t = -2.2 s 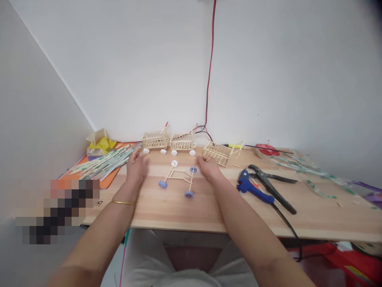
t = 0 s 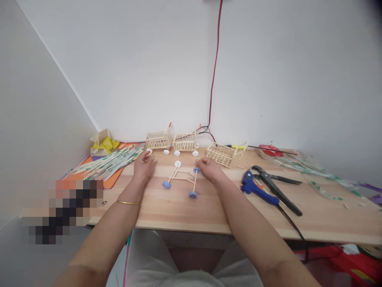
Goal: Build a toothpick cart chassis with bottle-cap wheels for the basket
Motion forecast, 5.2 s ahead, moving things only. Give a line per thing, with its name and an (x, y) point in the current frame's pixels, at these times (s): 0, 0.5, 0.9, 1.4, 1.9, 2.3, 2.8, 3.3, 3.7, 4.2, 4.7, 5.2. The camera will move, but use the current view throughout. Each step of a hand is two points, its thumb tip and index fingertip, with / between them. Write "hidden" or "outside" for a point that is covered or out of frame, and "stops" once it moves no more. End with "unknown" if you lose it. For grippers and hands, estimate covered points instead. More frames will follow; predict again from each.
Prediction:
stick cart chassis with blue and white wheels: (183, 176) (183, 176) (183, 176) (183, 175) (181, 174) (181, 173) (180, 172) (180, 171) (180, 172) (180, 171) (181, 168) (182, 168)
right hand: (196, 160)/(198, 168) (196, 161)/(198, 168) (199, 158)/(199, 165) (198, 165)/(201, 171) (194, 167)/(195, 168) (190, 182)/(189, 173) (188, 179)/(189, 173) (188, 179)/(187, 173) (188, 179)/(187, 172) (188, 179)/(188, 172) (189, 176)/(189, 171) (190, 174)/(190, 169)

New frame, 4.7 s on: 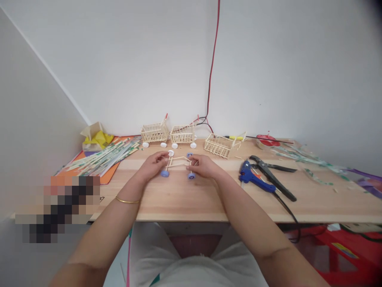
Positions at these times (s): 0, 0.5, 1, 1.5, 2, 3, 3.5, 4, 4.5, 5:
stick cart chassis with blue and white wheels: (180, 162) (180, 162) (180, 162) (178, 162) (179, 161) (179, 159) (171, 155) (171, 152) (183, 161) (175, 155)
left hand: (170, 162)/(170, 155) (169, 161)/(170, 157) (175, 168)/(175, 157) (181, 166)/(180, 155) (185, 165)/(186, 157) (183, 161)/(182, 154) (168, 145)/(170, 144) (164, 142)/(170, 145) (182, 152)/(186, 152) (172, 146)/(176, 147)
right hand: (188, 170)/(187, 165) (188, 168)/(188, 162) (188, 167)/(187, 162) (187, 167)/(185, 161) (186, 166)/(186, 160) (186, 162)/(185, 156) (194, 151)/(192, 147) (192, 150)/(191, 150) (184, 155)/(182, 154) (186, 157)/(184, 160)

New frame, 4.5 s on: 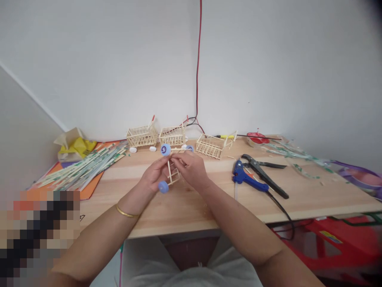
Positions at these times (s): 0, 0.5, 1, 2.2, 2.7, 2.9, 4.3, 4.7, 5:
stick cart chassis with blue and white wheels: (173, 166) (164, 159) (158, 159) (170, 168) (167, 168) stops
stick basket with handle, no wheels: (211, 147) (211, 147) (211, 147) (211, 147) (211, 147) (211, 147) (206, 149) (169, 158) (167, 158)
left hand: (171, 155)/(176, 155) (160, 150)/(165, 150) (153, 148)/(157, 148) (175, 174)/(175, 157) (160, 155)/(158, 153) (155, 151)/(155, 154) (160, 174)/(161, 154) unknown
right hand: (174, 159)/(172, 158) (175, 162)/(174, 165) (189, 149)/(190, 158) (190, 150)/(189, 154) (188, 150)/(190, 153) (189, 148)/(188, 153) (218, 154)/(219, 140) (183, 168)/(183, 143) (179, 169)/(183, 142)

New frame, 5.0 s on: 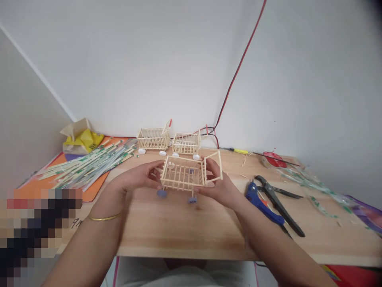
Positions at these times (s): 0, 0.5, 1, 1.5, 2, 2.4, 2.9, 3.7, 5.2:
stick basket with handle, no wheels: (184, 174) (182, 173) (179, 173) (193, 161) (227, 164) stops
right hand: (196, 189)/(201, 157) (194, 189)/(198, 156) (194, 187)/(198, 156) (210, 173)/(214, 148) (235, 171)/(238, 165) (230, 185)/(229, 182) (190, 177)/(189, 174) (187, 175)/(187, 175) (185, 175)/(186, 175)

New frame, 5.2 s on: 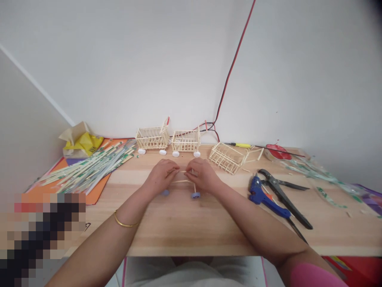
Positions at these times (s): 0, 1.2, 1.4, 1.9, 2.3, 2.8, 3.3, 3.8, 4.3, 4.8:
left hand: (178, 170)/(180, 171) (176, 167)/(178, 168) (176, 167)/(178, 168) (175, 166)/(177, 167) (175, 166)/(176, 166) (175, 165)/(177, 166) (171, 168)/(173, 162) (182, 179)/(184, 170) stops
right hand: (186, 173)/(187, 173) (185, 181)/(187, 182) (185, 180)/(187, 181) (186, 182)/(186, 178) (186, 180)/(186, 179) (184, 182)/(184, 175) (187, 181)/(188, 170) (184, 182)/(183, 171) stops

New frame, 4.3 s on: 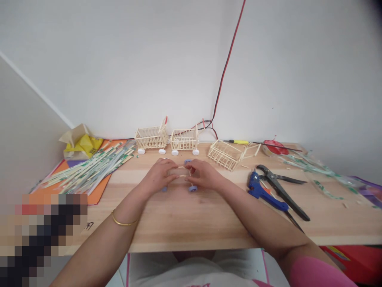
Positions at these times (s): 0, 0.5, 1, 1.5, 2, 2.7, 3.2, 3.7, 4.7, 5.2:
left hand: (179, 175)/(181, 168) (179, 175)/(180, 168) (180, 177)/(182, 170) (184, 175)/(183, 179) (183, 178)/(183, 173) (180, 175)/(179, 179) (176, 165)/(176, 170) (173, 161)/(169, 166) stops
right hand: (186, 180)/(185, 170) (186, 179)/(185, 170) (186, 178)/(189, 172) (185, 179)/(188, 175) (185, 179)/(188, 174) (185, 179)/(186, 174) (185, 176)/(187, 171) (173, 195)/(176, 195) (177, 208)/(176, 207) (195, 183)/(195, 184)

